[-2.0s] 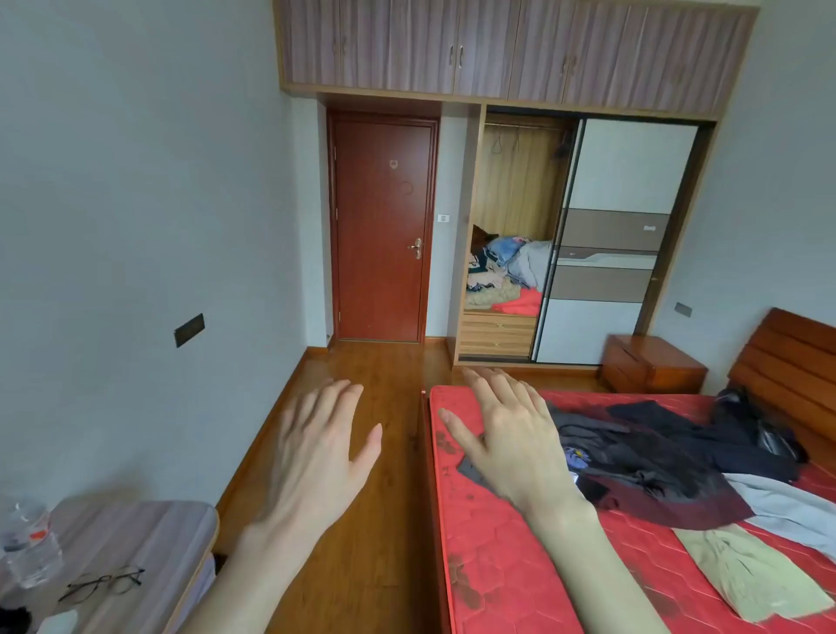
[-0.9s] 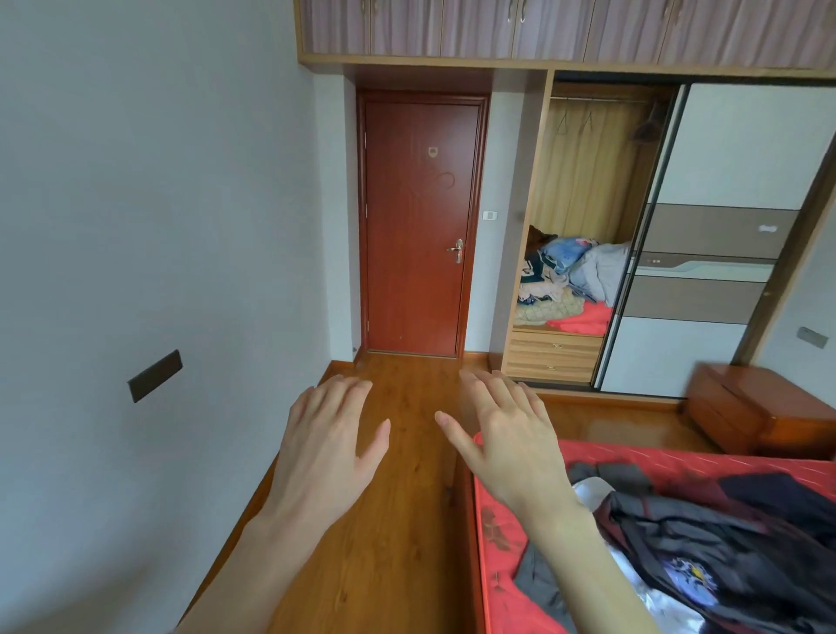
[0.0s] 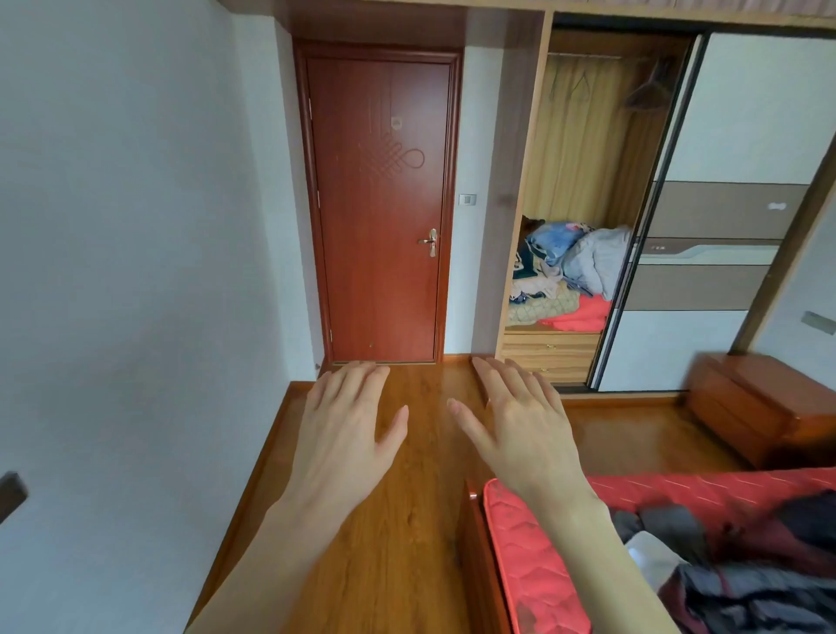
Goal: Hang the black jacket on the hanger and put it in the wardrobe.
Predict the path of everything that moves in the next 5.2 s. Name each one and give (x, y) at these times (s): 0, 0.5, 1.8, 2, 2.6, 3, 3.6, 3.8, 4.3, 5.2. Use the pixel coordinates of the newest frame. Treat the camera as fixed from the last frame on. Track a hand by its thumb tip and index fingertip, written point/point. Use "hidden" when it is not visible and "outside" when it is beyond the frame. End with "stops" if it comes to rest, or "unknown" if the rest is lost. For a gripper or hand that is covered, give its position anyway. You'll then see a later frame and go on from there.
left hand: (403, 405)/(385, 373) (426, 312)/(413, 297) (458, 254)/(459, 248) (481, 250)/(483, 245) (549, 247)/(553, 241) (600, 245)/(609, 239) (658, 262)/(674, 259) (685, 270)/(704, 267) (741, 300)/(766, 300) (819, 403)/outside
right hand: (456, 396)/(478, 364) (454, 300)/(469, 290) (472, 254)/(490, 252) (493, 248)/(512, 252) (563, 249)/(582, 249) (609, 245)/(632, 249) (660, 266)/(683, 270) (682, 278)/(705, 284) (729, 304)/(754, 314) (791, 386)/(811, 416)

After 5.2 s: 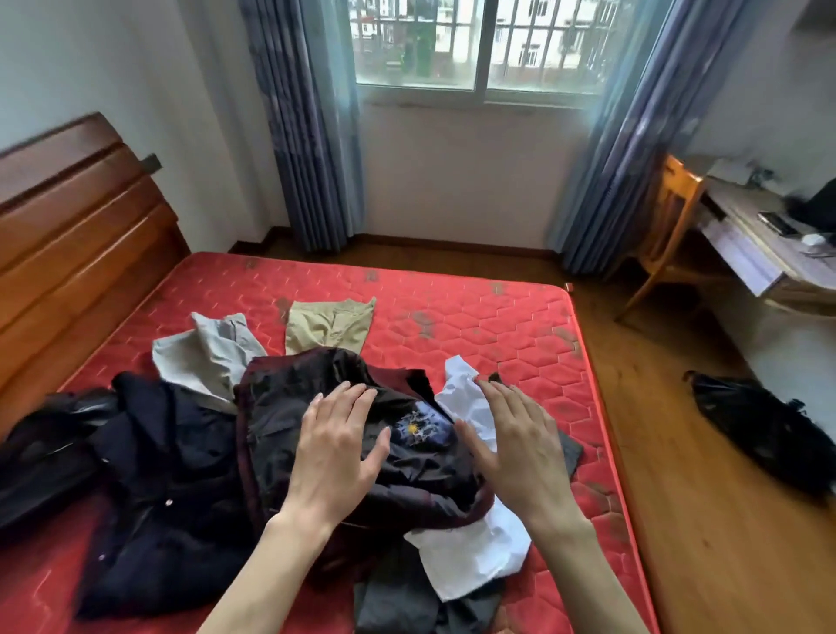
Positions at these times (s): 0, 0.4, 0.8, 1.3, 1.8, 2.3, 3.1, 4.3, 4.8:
maroon jacket with black lining: (353, 451) (353, 451) (353, 451) (353, 451) (353, 451) (371, 451) (370, 462) (470, 391) (436, 397)
left hand: (385, 429)/(370, 393) (397, 383)/(394, 352) (411, 394)/(413, 373) (418, 402)/(421, 393) (407, 408)/(422, 399) (392, 407)/(407, 402) (359, 381)/(378, 366) (423, 298)/(412, 292) (399, 288)/(412, 260)
right hand: (463, 421)/(481, 380) (434, 381)/(457, 364) (440, 398)/(454, 391) (447, 432)/(457, 423) (447, 428)/(453, 432) (456, 445)/(461, 442) (459, 406)/(461, 395) (568, 261)/(564, 230) (555, 316)/(554, 304)

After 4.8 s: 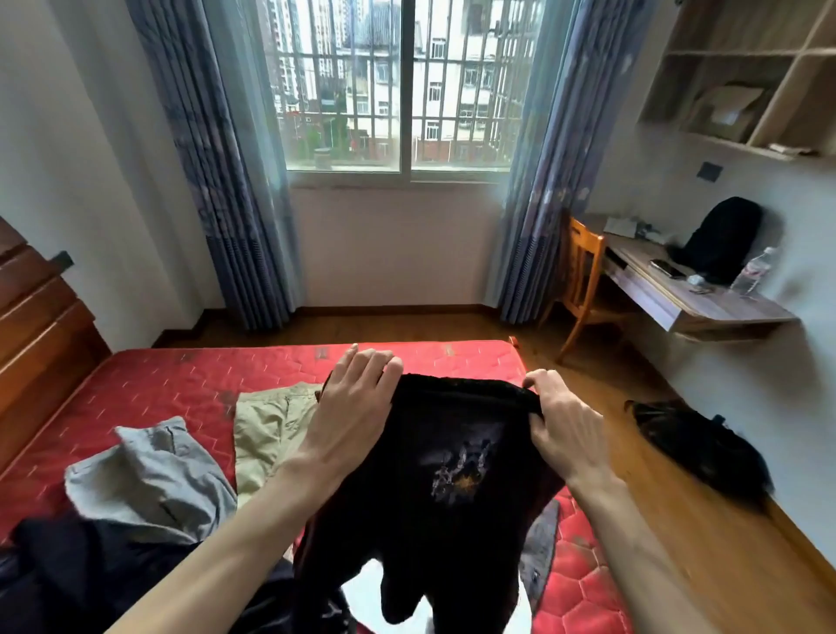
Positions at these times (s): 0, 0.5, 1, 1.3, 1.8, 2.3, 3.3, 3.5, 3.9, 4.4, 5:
maroon jacket with black lining: (431, 503) (430, 481) (420, 527) (432, 522) (482, 543) outside hidden hidden hidden hidden hidden
left hand: (380, 397)/(392, 369) (380, 378)/(375, 358) (407, 406)/(365, 414) (400, 402)/(370, 412) (430, 421)/(394, 437) outside/(624, 591) unknown
right hand: (532, 404)/(529, 392) (502, 407)/(497, 394) (482, 440)/(504, 441) (512, 403)/(525, 425) (546, 459)/(594, 487) outside unknown

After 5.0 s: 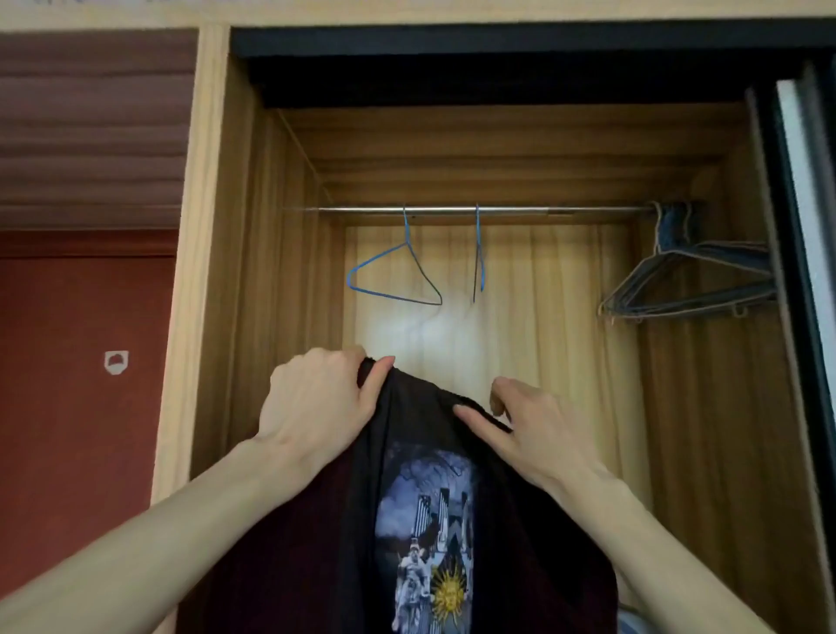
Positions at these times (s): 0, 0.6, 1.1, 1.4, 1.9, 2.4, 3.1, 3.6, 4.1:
maroon jacket with black lining: (411, 523) (389, 457) (389, 447) (378, 493) outside outside hidden hidden hidden
blue wire hanger: (478, 265) (480, 267) (472, 278) (490, 388) (521, 464) outside outside outside outside
left hand: (392, 353)/(353, 385) (427, 336)/(392, 355) (414, 357)/(385, 378) (416, 373)/(384, 396) (383, 414)/(362, 432) (297, 485)/(236, 553) outside outside outside
right hand: (465, 403)/(504, 416) (462, 275)/(474, 274) (478, 276)/(479, 289) (480, 323)/(489, 349) (497, 390)/(515, 423) (519, 552)/(591, 605) outside outside outside

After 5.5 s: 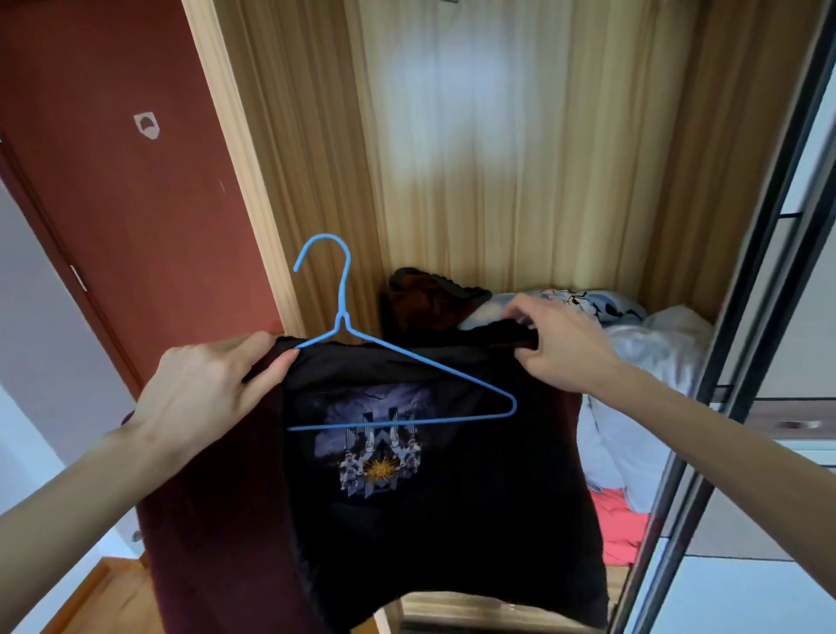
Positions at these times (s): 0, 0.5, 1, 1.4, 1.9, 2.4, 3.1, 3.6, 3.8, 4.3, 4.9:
maroon jacket with black lining: (372, 490) (386, 461) (393, 476) (421, 469) (463, 475) (451, 474) (512, 474) (539, 440) (560, 420) (578, 332) (597, 154)
blue wire hanger: (353, 379) (392, 328) (390, 347) (422, 342) (456, 338) (472, 340) (500, 361) (530, 330) (538, 312) (565, 242) (590, 15)
left hand: (288, 351)/(249, 369) (337, 310)/(300, 325) (336, 319)/(304, 330) (337, 360)/(322, 332) (382, 321)/(347, 320) (403, 314)/(373, 302) (446, 347)/(409, 352) (464, 321)/(444, 317) (519, 286)/(496, 281) (553, 206)/(530, 223) outside
right hand: (519, 353)/(504, 322) (478, 323)/(479, 303) (475, 361)/(495, 352) (506, 332)/(508, 326) (549, 331)/(552, 320) (506, 322)/(500, 307) (537, 333)/(529, 327) (572, 299)/(564, 296) (575, 285)/(572, 279) (643, 237)/(636, 217) outside

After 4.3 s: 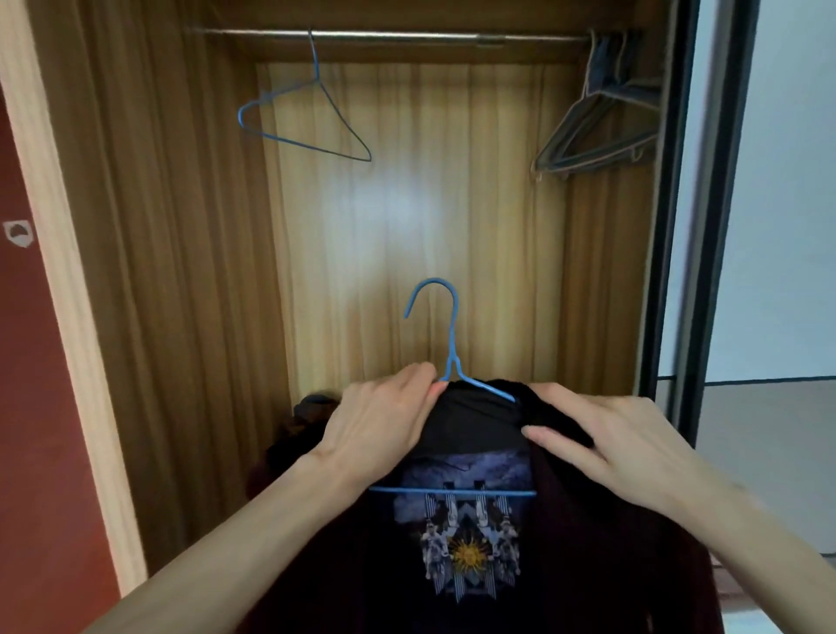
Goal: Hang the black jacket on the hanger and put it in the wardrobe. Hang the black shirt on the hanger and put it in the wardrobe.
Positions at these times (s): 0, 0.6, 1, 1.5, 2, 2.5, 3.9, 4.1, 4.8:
maroon jacket with black lining: (477, 536) (484, 324) (492, 238) (495, 201) (485, 190) (481, 209) (482, 283) stops
blue wire hanger: (453, 425) (464, 204) (459, 127) (465, 85) (457, 89) (456, 115) (454, 126) (454, 126) hidden
left hand: (439, 382)/(417, 395) (454, 159)/(435, 179) (440, 128)/(435, 118) (429, 122)/(425, 119) (437, 97)/(433, 98) (434, 119)/(429, 118) (418, 268)/(422, 247) (444, 344)/(445, 317) (730, 627)/(727, 572)
right hand: (533, 427)/(525, 395) (524, 182)/(550, 176) (495, 93)/(525, 90) (501, 48)/(522, 44) (486, 54)/(501, 52) (489, 89)/(493, 81) (470, 272)/(489, 236) (508, 352)/(533, 310) outside

